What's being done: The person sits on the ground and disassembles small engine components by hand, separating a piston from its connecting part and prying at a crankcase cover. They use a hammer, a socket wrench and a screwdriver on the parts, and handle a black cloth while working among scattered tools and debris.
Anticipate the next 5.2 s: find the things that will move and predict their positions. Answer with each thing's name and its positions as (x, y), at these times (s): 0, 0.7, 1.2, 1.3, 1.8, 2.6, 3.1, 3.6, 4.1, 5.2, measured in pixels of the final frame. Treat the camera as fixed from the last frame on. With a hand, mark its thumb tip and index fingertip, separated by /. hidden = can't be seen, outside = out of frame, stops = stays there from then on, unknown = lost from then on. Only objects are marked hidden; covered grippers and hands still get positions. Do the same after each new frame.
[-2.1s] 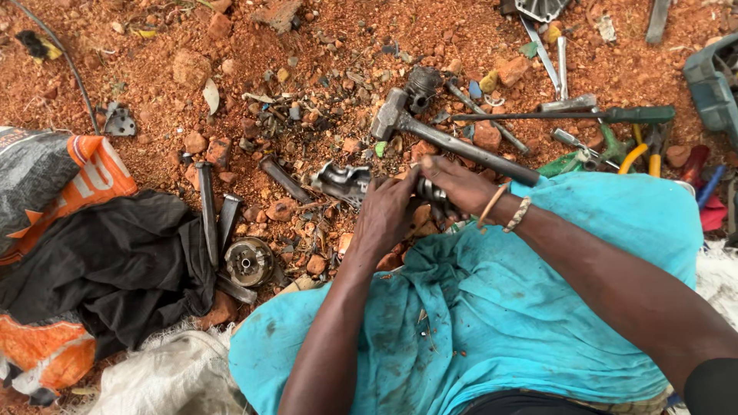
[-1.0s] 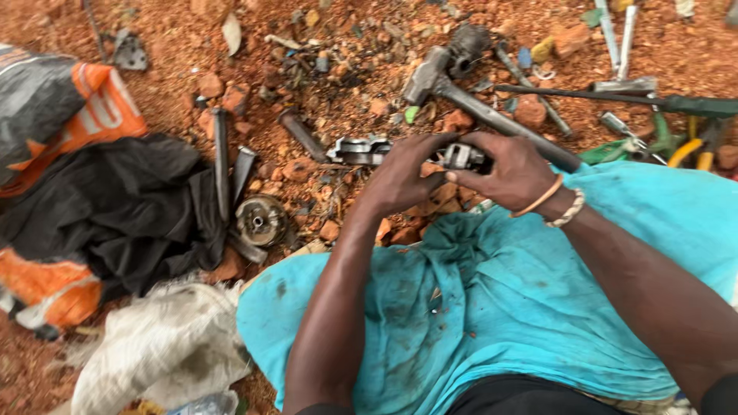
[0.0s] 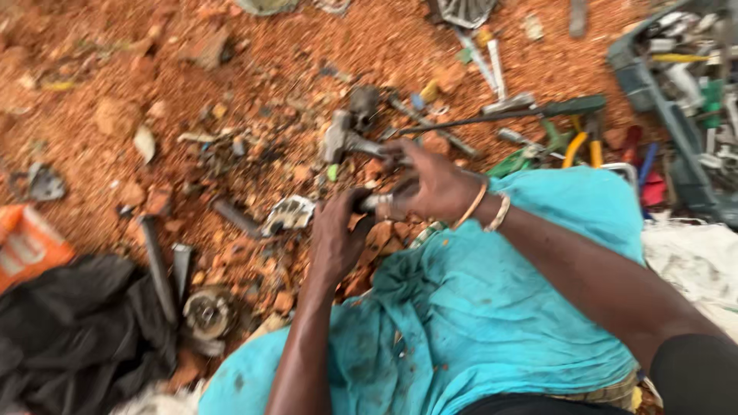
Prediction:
broken silver crankcase cover piece: (291, 214) (290, 214) (283, 213) (285, 212) (287, 213) (283, 215) (317, 198) (312, 217) (340, 236) (309, 231)
short cylindrical metal socket: (376, 203) (377, 200) (360, 181) (364, 179) (372, 178) (370, 178) (372, 174) (339, 196) (380, 222) (388, 195)
T-handle socket wrench: (507, 105) (503, 105) (455, 148) (443, 156) (417, 167) (419, 166) (417, 152) (428, 142) (424, 202) (408, 228)
thin steel stud rod: hidden hidden hidden hidden hidden hidden (350, 184) (360, 174) (410, 210) (350, 212)
left hand: (377, 218)/(367, 192) (374, 214)/(364, 191) (370, 195)/(354, 174) (373, 193)/(357, 173) (382, 190)/(367, 173) (374, 192)/(359, 162) (341, 209)/(322, 195) (326, 228)/(315, 223) (352, 252)/(343, 238) (315, 244)/(302, 238)
right hand: (389, 202)/(390, 151) (509, 97)/(492, 88) (460, 150)/(450, 145) (447, 160)/(436, 158) (419, 169)/(411, 161) (393, 169)/(396, 174) (396, 160)/(397, 163) (405, 165)/(400, 158) (379, 193)/(368, 194) (379, 178)/(376, 184)

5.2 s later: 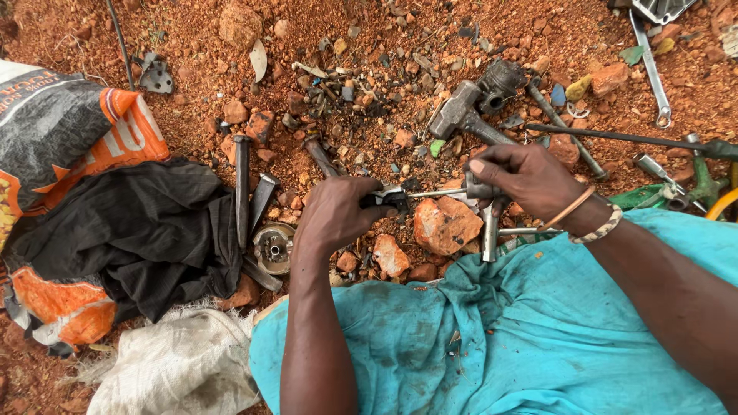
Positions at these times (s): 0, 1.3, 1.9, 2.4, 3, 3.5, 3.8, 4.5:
broken silver crankcase cover piece: (386, 198) (368, 181) (363, 181) (363, 181) (363, 181) (363, 181) (409, 180) (372, 186)
short cylindrical metal socket: (481, 188) (486, 177) (489, 158) (466, 131) (477, 139) (477, 138) (473, 137) (472, 148)
T-handle socket wrench: (491, 228) (491, 230) (491, 230) (501, 191) (541, 132) (537, 126) (536, 124) (541, 140)
thin steel stud rod: (436, 193) (457, 181) hidden hidden hidden hidden (440, 158) (442, 165)
left hand: (390, 214)/(378, 204) (477, 200)/(477, 143) (475, 183)/(475, 144) (461, 162)/(457, 118) (469, 170)/(465, 126) (464, 161)/(456, 128) (416, 136)/(402, 169) (419, 127)/(415, 168)
right hand: (480, 167)/(470, 171) (481, 173)/(491, 133) (512, 192)/(523, 181) (522, 205)/(514, 175) (534, 134)/(528, 148) (515, 126)/(532, 171) (519, 124)/(516, 147) (522, 133)/(524, 140)

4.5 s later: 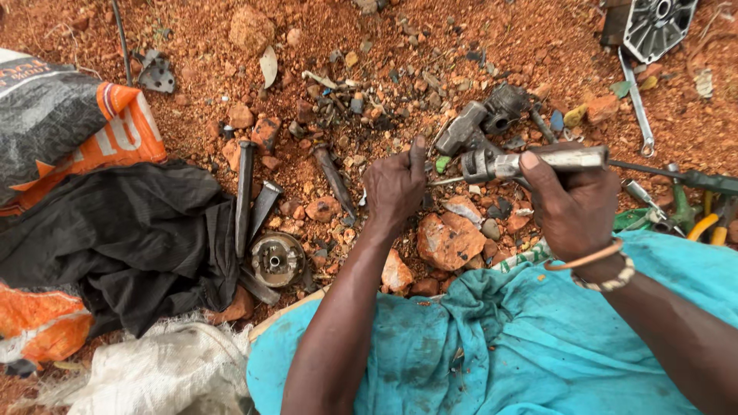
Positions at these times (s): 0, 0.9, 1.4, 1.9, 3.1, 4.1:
broken silver crankcase cover piece: (375, 198) (418, 232) (369, 183) (377, 192) (354, 193) (353, 195)
short cylindrical metal socket: (480, 166) (480, 252) (529, 177) (538, 158) (504, 208) (491, 224)
T-handle socket wrench: (551, 161) (553, 284) (569, 180) (600, 156) (595, 188) (595, 188)
thin steel stud rod: (445, 181) (453, 232) (488, 176) (504, 167) (462, 200) (452, 211)
left hand: (421, 143)/(414, 183) (465, 208)/(439, 220) (467, 132)/(444, 165) (502, 144)/(463, 167) (444, 168)/(418, 191) (442, 164)/(408, 195)
right hand: (530, 154)/(530, 161) (565, 268)/(532, 263) (602, 195)/(579, 156) (619, 163)/(613, 171) (535, 187)/(511, 204) (497, 208)/(481, 198)

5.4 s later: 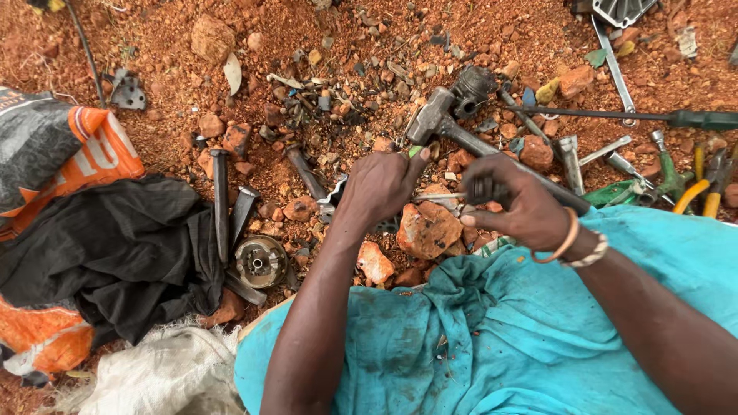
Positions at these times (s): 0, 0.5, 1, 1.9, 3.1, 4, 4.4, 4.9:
broken silver crankcase cover piece: (336, 196) (329, 191) (325, 191) (334, 191) (348, 170) (348, 170) (363, 164) (349, 169)
short cylindrical metal socket: (484, 194) (473, 209) (469, 200) (490, 186) (468, 185) (432, 194) (445, 196) (461, 198)
thin steel stud rod: (441, 196) (431, 204) (431, 198) (441, 193) hidden (462, 211) (474, 224) hidden
left hand: (427, 155)/(394, 190) (422, 154)/(391, 188) (419, 153)/(385, 189) (426, 152)/(389, 189) (472, 203)/(464, 169) (407, 188)/(414, 161) (382, 170)/(373, 147) (393, 186)/(389, 168)
right hand: (464, 206)/(459, 178) (467, 196)/(457, 187) (471, 188)/(460, 184) (476, 200)/(470, 168) (458, 216)/(482, 161) (476, 225)/(472, 231) (483, 246)/(479, 236) outside

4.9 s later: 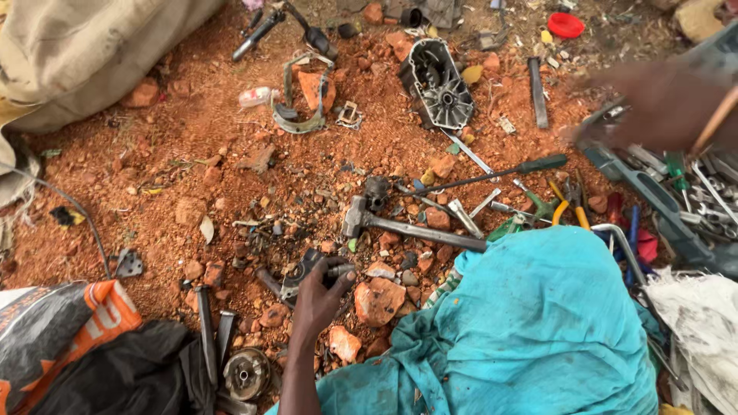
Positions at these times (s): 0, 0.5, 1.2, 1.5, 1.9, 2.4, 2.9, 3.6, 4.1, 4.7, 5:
broken silver crankcase cover piece: (307, 272) (315, 267) (317, 271) (358, 273) (368, 271) (374, 282) (447, 335) hidden hidden hidden hidden
short cylindrical metal socket: (401, 268) (414, 265) (508, 187) stops
black cloth: (133, 375) (133, 375) (133, 375) (133, 375) (133, 375) (133, 375) (133, 375) (133, 375) (121, 393) (241, 291) (397, 261)
left hand: (350, 277)/(345, 265) (318, 263)/(307, 251) (300, 279)/(305, 276) (327, 276)/(338, 270) (342, 271)/(363, 271) (348, 264)/(382, 294) (259, 264)/(302, 263) (290, 268)/(310, 266) (157, 385)/(97, 401) (253, 355)/(249, 345) (354, 255)/(346, 239)
right hand: (567, 133)/(560, 92) (408, 273)/(407, 281) (415, 288)/(411, 278) (407, 248)/(395, 246) (407, 252)/(398, 238) (405, 271)/(409, 257) (468, 297)/(470, 295) (511, 228)/(498, 214) (427, 258)/(412, 248) (414, 242)/(395, 240) (394, 244)/(370, 247)

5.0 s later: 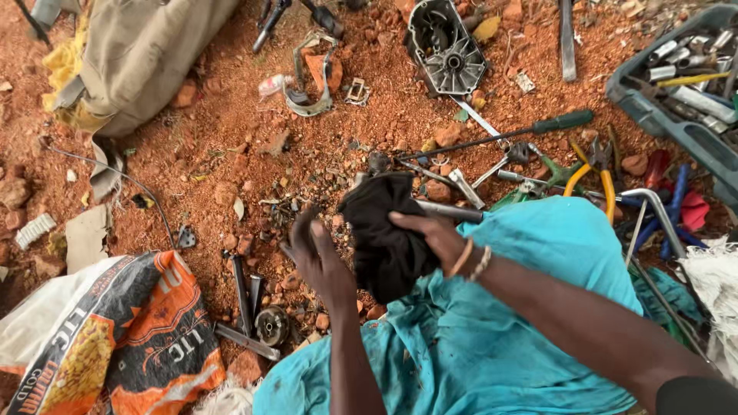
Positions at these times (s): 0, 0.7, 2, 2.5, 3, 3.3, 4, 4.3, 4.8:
black cloth: (384, 234) (413, 210) (370, 211) (324, 255) (257, 294) (257, 293) (200, 308) (193, 315) (171, 327)
large ribbed crankcase housing: (445, 48) (445, 48) (445, 48) (445, 48) (451, 46) (464, 61) (359, 115) (308, 215) (303, 243)
left hand: (351, 229)/(348, 214) (439, 202)/(426, 176) (352, 240)/(362, 223) (302, 275)/(286, 268) (257, 324)/(246, 327) (251, 328)/(244, 331) (181, 358)/(182, 326) (176, 364)/(176, 332) (174, 370)/(179, 352)
right hand: (390, 218)/(373, 220) (445, 179)/(407, 180) (383, 235)/(368, 211) (402, 110)/(405, 106) (437, 62)/(449, 51) (452, 58)/(462, 45) (397, 120)/(386, 109) (353, 212)/(344, 221) (287, 248)/(289, 242)

